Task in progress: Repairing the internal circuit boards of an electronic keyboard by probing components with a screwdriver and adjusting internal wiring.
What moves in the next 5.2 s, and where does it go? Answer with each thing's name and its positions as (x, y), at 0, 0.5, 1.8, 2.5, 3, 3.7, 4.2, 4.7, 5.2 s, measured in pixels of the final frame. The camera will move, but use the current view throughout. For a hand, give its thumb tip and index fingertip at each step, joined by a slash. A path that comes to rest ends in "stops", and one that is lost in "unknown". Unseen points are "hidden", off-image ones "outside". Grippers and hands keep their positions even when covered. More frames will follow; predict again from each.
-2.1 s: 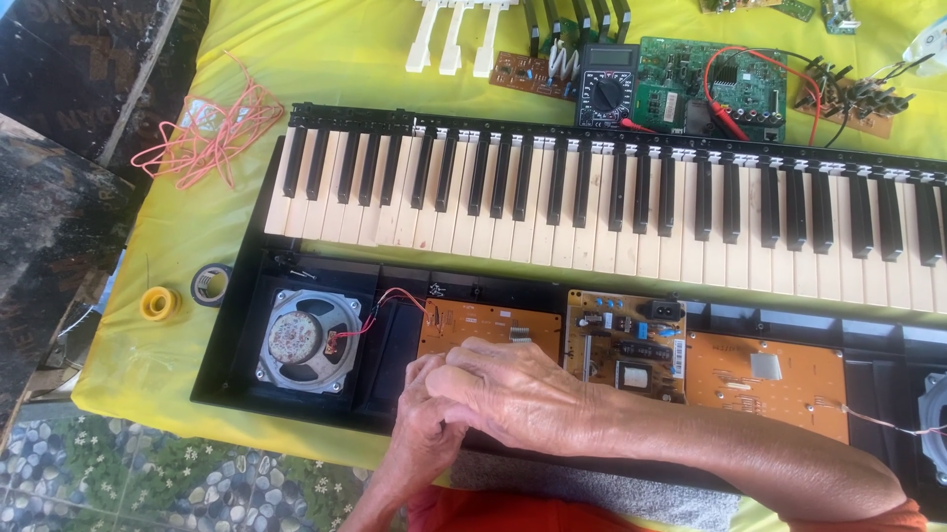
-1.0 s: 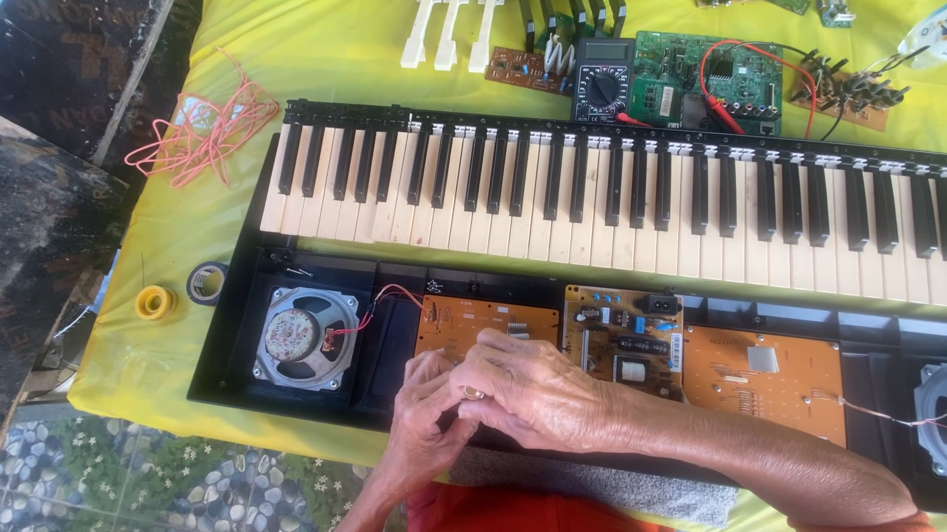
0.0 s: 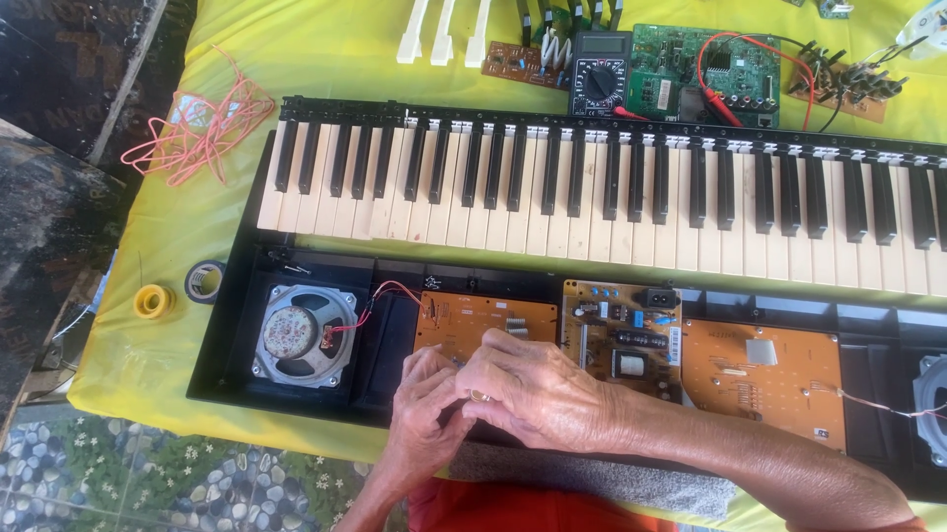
clear tester screwdriver with brass cap: (478, 395) (477, 397) hidden hidden hidden (468, 415) (471, 415) stops
left hand: (489, 394)/(483, 384) (492, 403)/(482, 387) (469, 399)/(479, 396) (480, 390)/(472, 406) (490, 389)/(467, 404) (496, 399)/(488, 389) (507, 417)/(489, 391) (501, 407)/(485, 389) (504, 404)/(494, 390)
right hand: (460, 402)/(470, 392) (464, 408)/(466, 393) (469, 383)/(466, 404) (465, 384)/(475, 408) (463, 384)/(477, 410) (469, 423)/(440, 413) (467, 427)/(456, 425) (469, 442)/(459, 420) (466, 436)/(449, 418)

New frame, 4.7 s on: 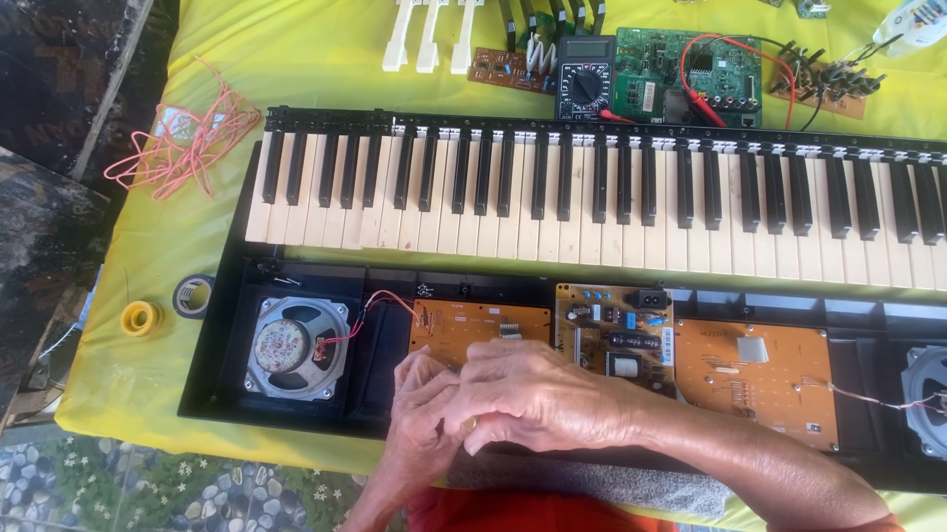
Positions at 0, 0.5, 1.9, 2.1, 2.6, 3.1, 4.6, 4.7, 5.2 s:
clear tester screwdriver with brass cap: (468, 424) (466, 419) (469, 427) (473, 418) (473, 417) (476, 405) (670, 367) (669, 367) (647, 367)
left hand: (495, 415)/(479, 397) (498, 412)/(488, 399) (504, 418)/(483, 396) (491, 401)/(485, 392) (501, 413)/(484, 395) (493, 435)/(475, 402) (425, 300)/(403, 295) (426, 299)/(403, 295) (412, 287)/(401, 291)
right hand: (463, 453)/(452, 431) (460, 447)/(442, 430) (469, 463)/(459, 430) (474, 464)/(449, 425) (470, 442)/(441, 427) (462, 453)/(481, 404) (697, 372)/(700, 351) (692, 372)/(695, 352) (670, 369)/(677, 346)

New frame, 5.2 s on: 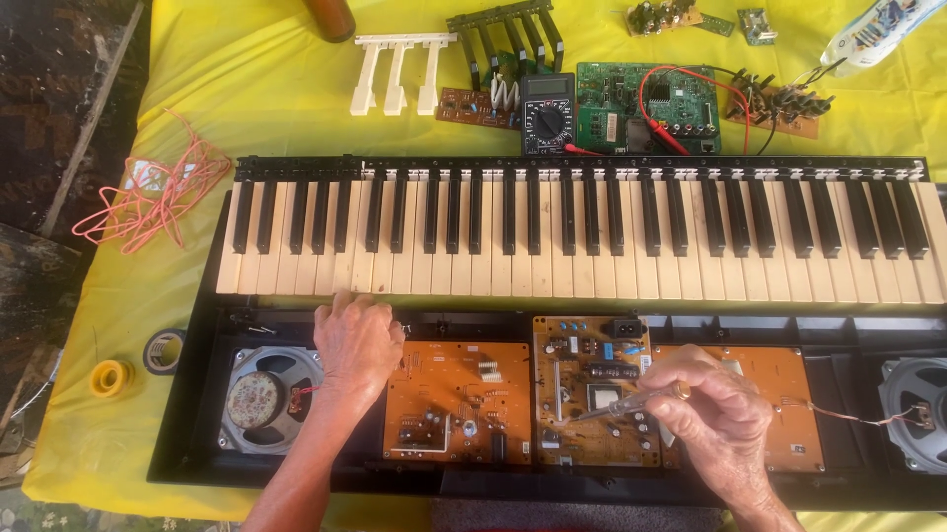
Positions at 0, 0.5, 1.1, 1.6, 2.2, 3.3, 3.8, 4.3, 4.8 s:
clear tester screwdriver with brass cap: (627, 405) (627, 403) (639, 405) (591, 405) (622, 391) (572, 390) (556, 387) (563, 382) (569, 387)
left hand: (393, 327)/(383, 331) (423, 333)/(401, 326) (406, 317)/(403, 322) (485, 381)/(492, 388) (497, 417)/(507, 431) (426, 437)/(438, 439) (433, 441)/(442, 443) stops
right hand: (650, 406)/(655, 382) (650, 402)/(653, 379) (659, 405)/(663, 381) (598, 424)/(587, 415) (514, 420)/(502, 416) (507, 457)/(546, 462) (497, 464)/(531, 462) (513, 467)/(538, 457) (516, 459)/(540, 462)

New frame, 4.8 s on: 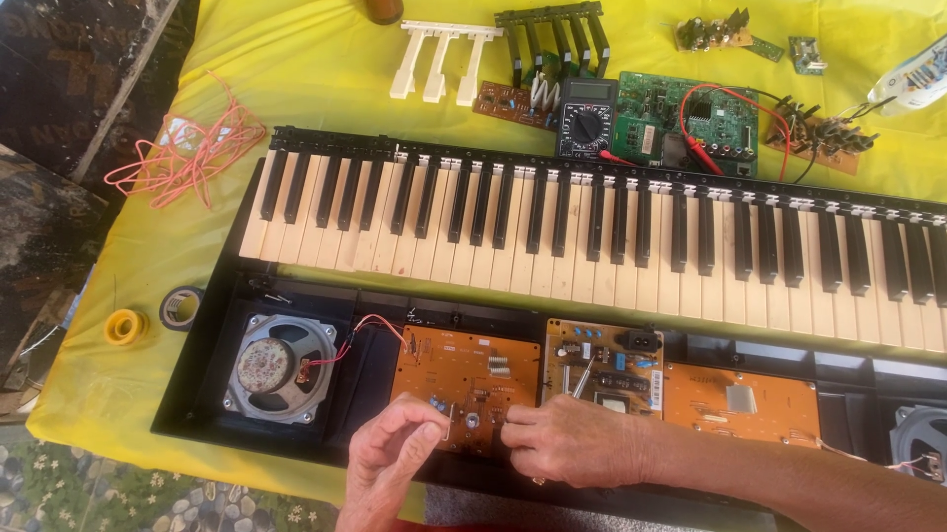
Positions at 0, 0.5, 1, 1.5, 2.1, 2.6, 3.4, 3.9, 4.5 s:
clear tester screwdriver with brass cap: (577, 390) (579, 390) (569, 452) (554, 455) (532, 456) (532, 457) (532, 468) (531, 467) (547, 476)
left hand: (439, 427)/(450, 432) (413, 421)/(426, 418) (511, 452)/(519, 420) (556, 472)/(535, 462) (536, 455)/(520, 462) (543, 460)/(515, 464) (508, 451)/(527, 456) (524, 459)/(525, 463) (516, 463)/(539, 455)
right hand: (516, 455)/(540, 461) (515, 462)/(537, 462) (541, 459)/(538, 449) (521, 499)/(532, 466) (506, 495)/(521, 464) (505, 494)/(519, 465) (515, 489)/(507, 461) (506, 485)/(509, 452) (522, 493)/(537, 474)

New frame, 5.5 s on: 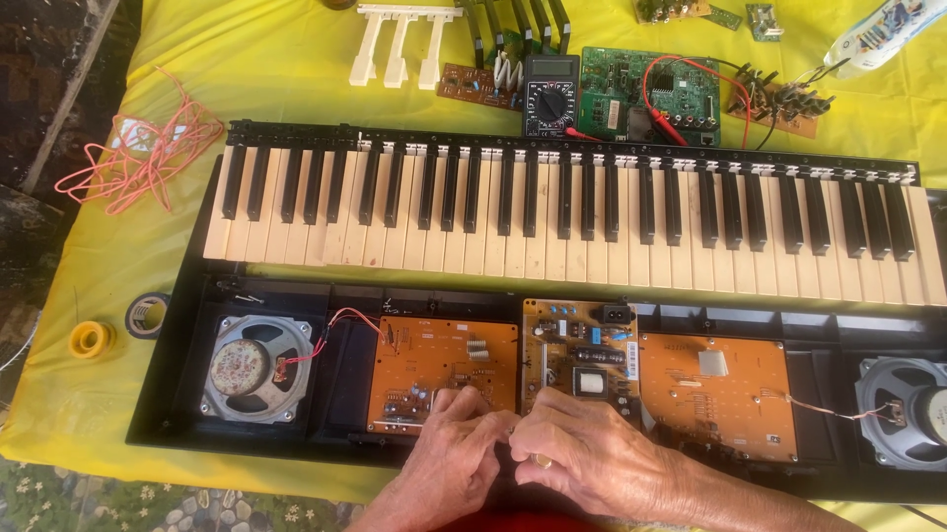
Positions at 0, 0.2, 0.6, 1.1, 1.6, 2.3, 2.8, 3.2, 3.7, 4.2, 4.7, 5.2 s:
clear tester screwdriver with brass cap: (539, 457) (536, 460) (521, 434) (523, 433) (529, 434) (549, 429) (590, 379) (625, 386) (617, 386) (599, 380) (578, 368) (569, 360)
left hand: (480, 440)/(513, 430) (482, 441)/(515, 425) (480, 445)/(514, 425) (474, 445)/(508, 434) (467, 446)/(507, 429) (520, 447)/(506, 423) (511, 428)/(508, 418) (502, 453)/(502, 446) (511, 448)/(509, 439) (491, 433)/(487, 429) stops
right hand: (510, 471)/(521, 453) (507, 473)/(517, 450) (510, 461)/(519, 456) (523, 463)/(532, 437) (533, 456)/(545, 426) (561, 442)/(573, 412) (616, 383)/(601, 402) (516, 422)/(509, 435) (506, 432)/(521, 437) (503, 431)/(514, 434) (495, 441)/(508, 431) (492, 431)/(509, 432)

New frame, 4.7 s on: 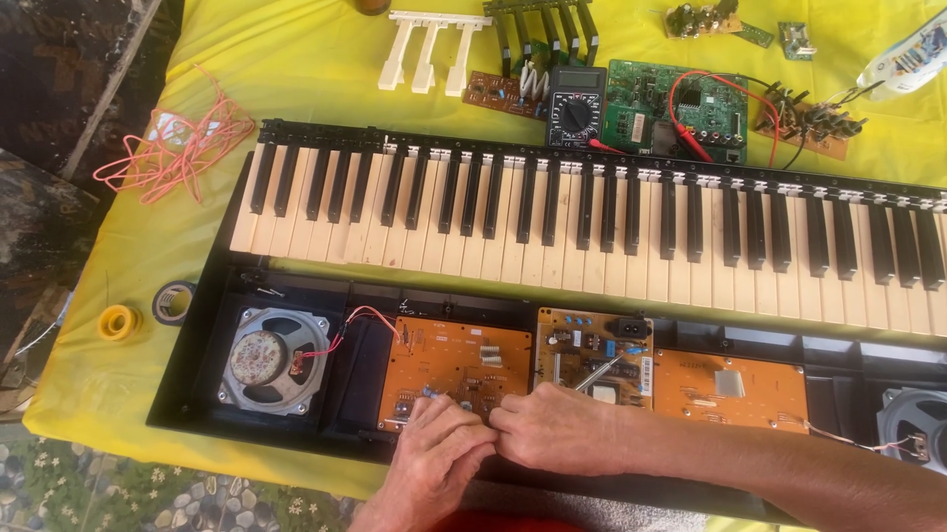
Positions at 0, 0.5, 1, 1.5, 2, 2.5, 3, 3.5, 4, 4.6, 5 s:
clear tester screwdriver with brass cap: (589, 380) (580, 371) (583, 367) (589, 370) (599, 375) (618, 386) (601, 384) (595, 380) (587, 374) stops
right hand: (502, 447)/(515, 438) (500, 438)/(516, 440) (504, 435)/(520, 438) (499, 426)/(524, 433) (498, 433)/(499, 434) (514, 426)/(511, 442) (502, 437)/(522, 441) (507, 432)/(516, 441) (495, 441)/(502, 435) stops

